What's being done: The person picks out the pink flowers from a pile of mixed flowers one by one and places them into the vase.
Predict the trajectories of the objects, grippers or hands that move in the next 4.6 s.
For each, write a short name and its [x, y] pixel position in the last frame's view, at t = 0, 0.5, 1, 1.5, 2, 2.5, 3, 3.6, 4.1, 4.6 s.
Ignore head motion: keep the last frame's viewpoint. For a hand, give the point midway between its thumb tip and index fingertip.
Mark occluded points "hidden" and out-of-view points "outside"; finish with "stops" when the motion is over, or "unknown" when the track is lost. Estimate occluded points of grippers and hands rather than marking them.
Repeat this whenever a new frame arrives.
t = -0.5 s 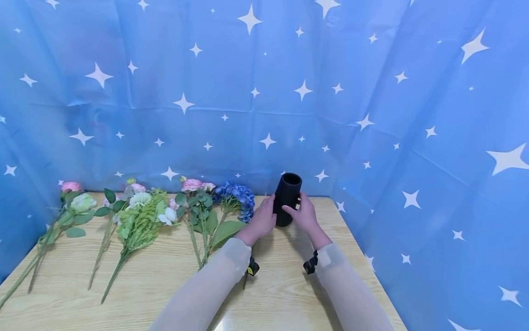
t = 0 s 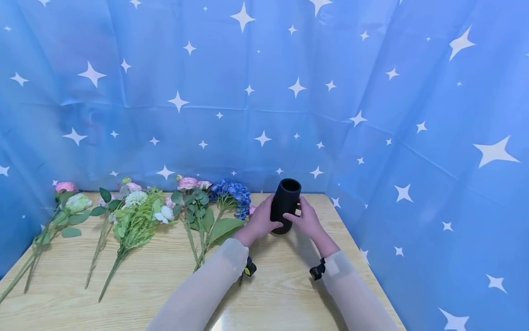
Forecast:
black vase: [284, 206] [288, 218] [285, 232] stops
left hand: [286, 208] [288, 220] [287, 235] [283, 237] [273, 229] [237, 215] [207, 213] [209, 230] [210, 237] [208, 239]
right hand: [294, 204] [297, 216] [296, 231] [292, 231] [286, 219] stops

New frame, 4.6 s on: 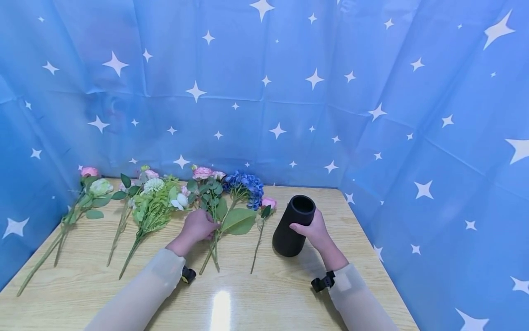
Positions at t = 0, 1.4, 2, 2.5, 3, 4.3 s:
pink double peony stem with dark leaves: [212, 195] [213, 193] [218, 173] [223, 164] [229, 165] [234, 168]
left hand: [221, 229] [213, 220] [221, 207] [229, 204] [233, 207] [236, 208]
right hand: [298, 213] [298, 213] [299, 213] [299, 214] [300, 213] [306, 184]

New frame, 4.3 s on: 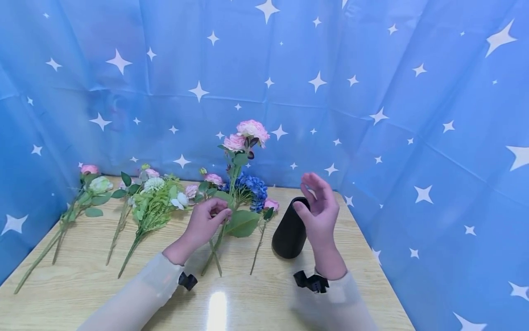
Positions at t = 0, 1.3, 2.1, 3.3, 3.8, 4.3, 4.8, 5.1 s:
pink double peony stem with dark leaves: [236, 168] [253, 183] [256, 186] [288, 179] [323, 171] [338, 168] [352, 168] [360, 168]
left hand: [237, 209] [248, 221] [250, 224] [255, 226] [272, 223] [292, 220] [304, 228] [304, 228]
right hand: [309, 186] [250, 202] [251, 206] [281, 198] [310, 189] [323, 186] [334, 184] [340, 183]

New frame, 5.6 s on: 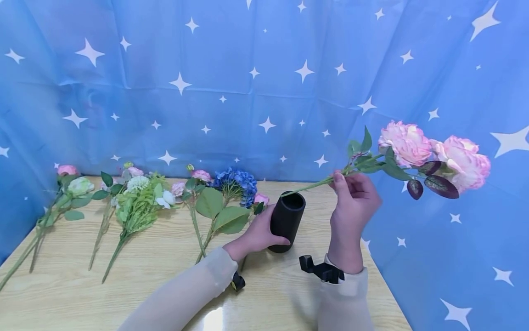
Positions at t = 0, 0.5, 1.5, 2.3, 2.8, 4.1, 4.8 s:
pink double peony stem with dark leaves: [369, 165] [358, 160] [314, 160] [298, 170] [296, 181] [300, 178] [300, 178]
right hand: [344, 176] [340, 174] [309, 180] [300, 187] [302, 186] [315, 188] [309, 194]

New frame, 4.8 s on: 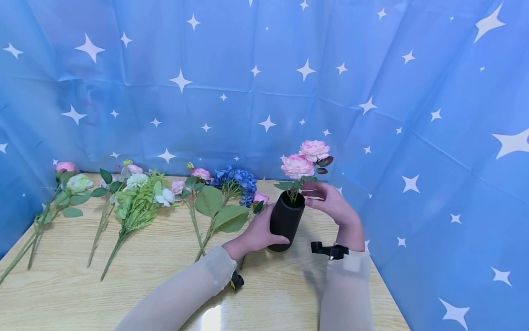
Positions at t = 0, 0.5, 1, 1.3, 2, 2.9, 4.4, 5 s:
left hand: [293, 221] [293, 221] [293, 221] [293, 221] [293, 222] [293, 220] [268, 228] [246, 227]
right hand: [309, 194] [298, 198] [294, 199] [291, 202] [290, 205] stops

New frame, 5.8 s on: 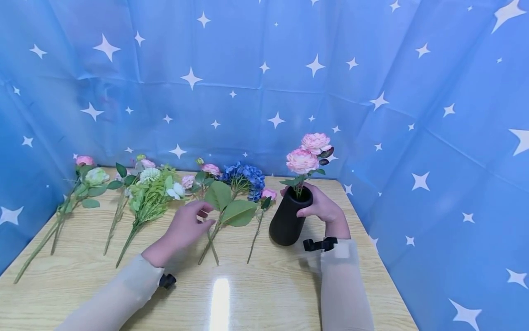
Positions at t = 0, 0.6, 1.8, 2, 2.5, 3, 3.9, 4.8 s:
pale pink flower stem with green bud: [127, 182] [127, 182] [127, 182] [127, 182] [128, 183] [127, 183] [118, 178] [116, 149]
left hand: [221, 216] [179, 211] [120, 220] [117, 225] [113, 235] [114, 236] [121, 231] [133, 203]
right hand: [296, 201] [296, 201] [295, 201] [295, 201] [295, 200] [294, 196] [296, 190] [310, 180]

